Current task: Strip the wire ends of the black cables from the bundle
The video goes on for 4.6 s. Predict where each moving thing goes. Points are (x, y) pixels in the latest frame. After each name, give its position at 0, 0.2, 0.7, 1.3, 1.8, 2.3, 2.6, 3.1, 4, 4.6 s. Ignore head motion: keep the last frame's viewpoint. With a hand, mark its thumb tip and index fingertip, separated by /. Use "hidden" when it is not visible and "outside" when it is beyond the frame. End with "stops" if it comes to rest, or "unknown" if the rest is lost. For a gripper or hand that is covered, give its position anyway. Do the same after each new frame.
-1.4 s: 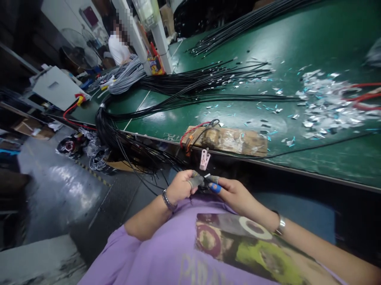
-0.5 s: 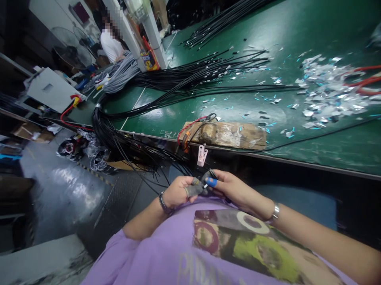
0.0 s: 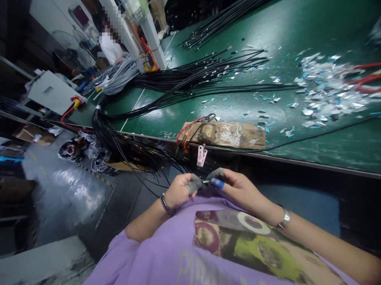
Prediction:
small black snips: (211, 181) (209, 182) (207, 183) (207, 184) (208, 186) (210, 178) (214, 181) (214, 176) stops
left hand: (205, 181)/(199, 189) (200, 182)/(199, 187) (196, 187)/(198, 188) (196, 190)/(199, 189) (203, 185)/(199, 193) (200, 179)/(194, 187) (203, 187)/(196, 190) (210, 191)/(203, 192) (205, 180)/(197, 185) (205, 180)/(197, 185)
right hand: (209, 179)/(210, 183) (211, 183)/(210, 185) (216, 179)/(215, 181) (213, 180)/(214, 184) (211, 187)/(215, 187) (203, 182)/(202, 177) (204, 186)/(205, 188) (205, 180)/(215, 186) (199, 181)/(206, 180) (201, 181)/(205, 180)

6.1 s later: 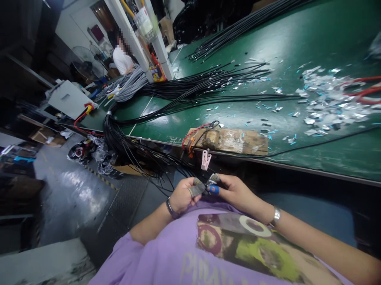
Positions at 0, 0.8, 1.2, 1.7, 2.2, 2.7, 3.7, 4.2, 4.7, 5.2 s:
black cable: (205, 187) (203, 187) (200, 182) (201, 187) (199, 172) (201, 173) (194, 180) (200, 186) (201, 184) (203, 188)
small black snips: (218, 183) (219, 173) hidden hidden hidden hidden (214, 175) (219, 177) (216, 181) (219, 187)
left hand: (207, 183)/(201, 191) (204, 192)/(200, 193) (198, 183)/(197, 184) (200, 189)/(198, 189) (199, 173)/(198, 173) (204, 174)/(200, 175) (193, 181)/(193, 187) (199, 186)/(199, 189) (199, 184)/(199, 188) (204, 188)/(203, 198)
right hand: (205, 188)/(211, 190) (207, 180)/(213, 181) (201, 171)/(207, 183) (203, 170)/(213, 177) (207, 155)/(210, 168) (204, 152)/(209, 165) (200, 180)/(201, 178) (201, 182)/(208, 185) (201, 184)/(207, 188) (206, 185)/(212, 192)

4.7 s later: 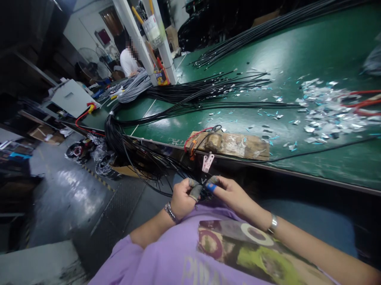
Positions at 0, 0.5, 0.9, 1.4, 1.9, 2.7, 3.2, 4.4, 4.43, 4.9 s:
black cable: (202, 187) (204, 191) (211, 188) (209, 186) (209, 185) (203, 182) (204, 183) (203, 186) (203, 186) (206, 193)
small black snips: (218, 184) (220, 191) (227, 188) (224, 182) (224, 183) (210, 187) (209, 187) (209, 188) (209, 188) (217, 184)
left hand: (200, 187)/(200, 191) (205, 191)/(203, 201) (210, 184)/(207, 191) (211, 186)/(205, 196) (211, 185)/(206, 194) (199, 187)/(200, 189) (197, 189)/(199, 188) (204, 181)/(198, 188) (204, 182)/(198, 188) (209, 195)/(203, 199)
right hand: (203, 187)/(208, 191) (207, 187)/(213, 195) (215, 186)/(218, 193) (212, 182)/(213, 178) (212, 184)/(214, 179) (213, 187)/(208, 190) (207, 186)/(207, 194) (208, 187)/(208, 196) (208, 188)/(207, 195) (207, 188)/(208, 190)

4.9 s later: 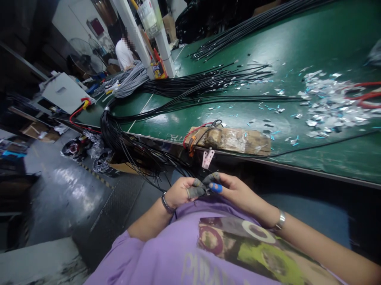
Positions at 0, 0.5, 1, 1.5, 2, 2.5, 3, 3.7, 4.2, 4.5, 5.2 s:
small black snips: (217, 180) (221, 195) (220, 194) (215, 183) (218, 182) (212, 189) (211, 189) (212, 190) (216, 180) (217, 186) (216, 185)
left hand: (209, 191)/(203, 195) (205, 193)/(202, 195) (207, 191)/(204, 193) (215, 194)/(205, 193) (214, 190)/(206, 192) (199, 189)/(199, 193) (198, 192)/(198, 195) (208, 188)/(200, 194) (210, 187)/(200, 190) (207, 193)/(204, 195) (214, 192)/(203, 193)
right hand: (207, 184)/(208, 187) (206, 180)/(210, 188) (203, 181)/(208, 187) (200, 185)/(204, 187) (207, 178)/(207, 186) (222, 185)/(217, 185) (220, 188)/(218, 191) (215, 188)/(218, 192) (209, 185)/(207, 176) (210, 194)/(209, 188) (217, 188)/(208, 183)

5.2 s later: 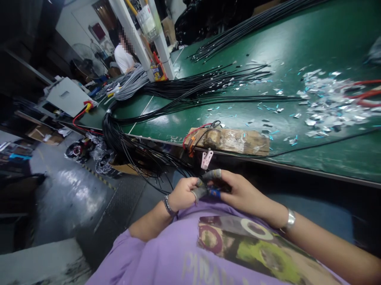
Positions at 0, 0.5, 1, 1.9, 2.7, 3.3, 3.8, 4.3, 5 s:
black cable: (206, 189) (205, 187) (196, 180) (200, 182) (202, 185) (205, 188) (205, 187) (203, 185) (204, 182)
small black snips: (216, 186) (213, 188) (216, 180) (215, 174) (212, 194) (216, 182) (217, 179) (217, 180) (211, 185)
left hand: (213, 193)/(203, 194) (208, 187)/(200, 190) (194, 180)/(192, 184) (201, 183)/(195, 185) (206, 183)/(199, 188) (208, 186)/(200, 190) (209, 186)/(202, 191) (205, 185)/(199, 189) (209, 183)/(203, 185)
right hand: (217, 188)/(208, 184) (227, 191)/(211, 188) (223, 180)/(218, 181) (202, 178)/(204, 172) (216, 186)/(206, 190) (209, 182)/(208, 180) (208, 184)/(210, 184) (218, 177)/(212, 175) (221, 188)/(217, 191)

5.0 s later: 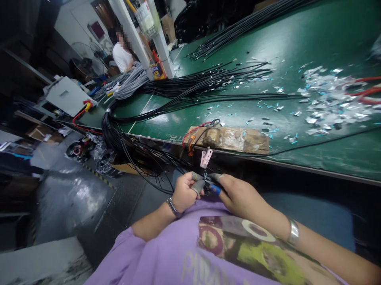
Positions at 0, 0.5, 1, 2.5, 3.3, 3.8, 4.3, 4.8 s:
small black snips: (210, 184) (210, 184) (224, 174) (224, 176) (219, 179) (227, 174) (227, 176) (219, 181)
left hand: (208, 181)/(202, 184) (205, 182)/(201, 184) (200, 182)/(201, 184) (205, 190)/(205, 189) (206, 190)/(205, 190) (204, 187)/(206, 186) (204, 187)/(204, 186) (203, 180)/(202, 183)
right hand: (220, 187)/(216, 190) (216, 187)/(212, 189) (211, 175)/(213, 181) (209, 180)/(214, 183) (205, 183)/(215, 188) (209, 178)/(212, 176) (208, 180)/(211, 176) (210, 184)/(209, 176)

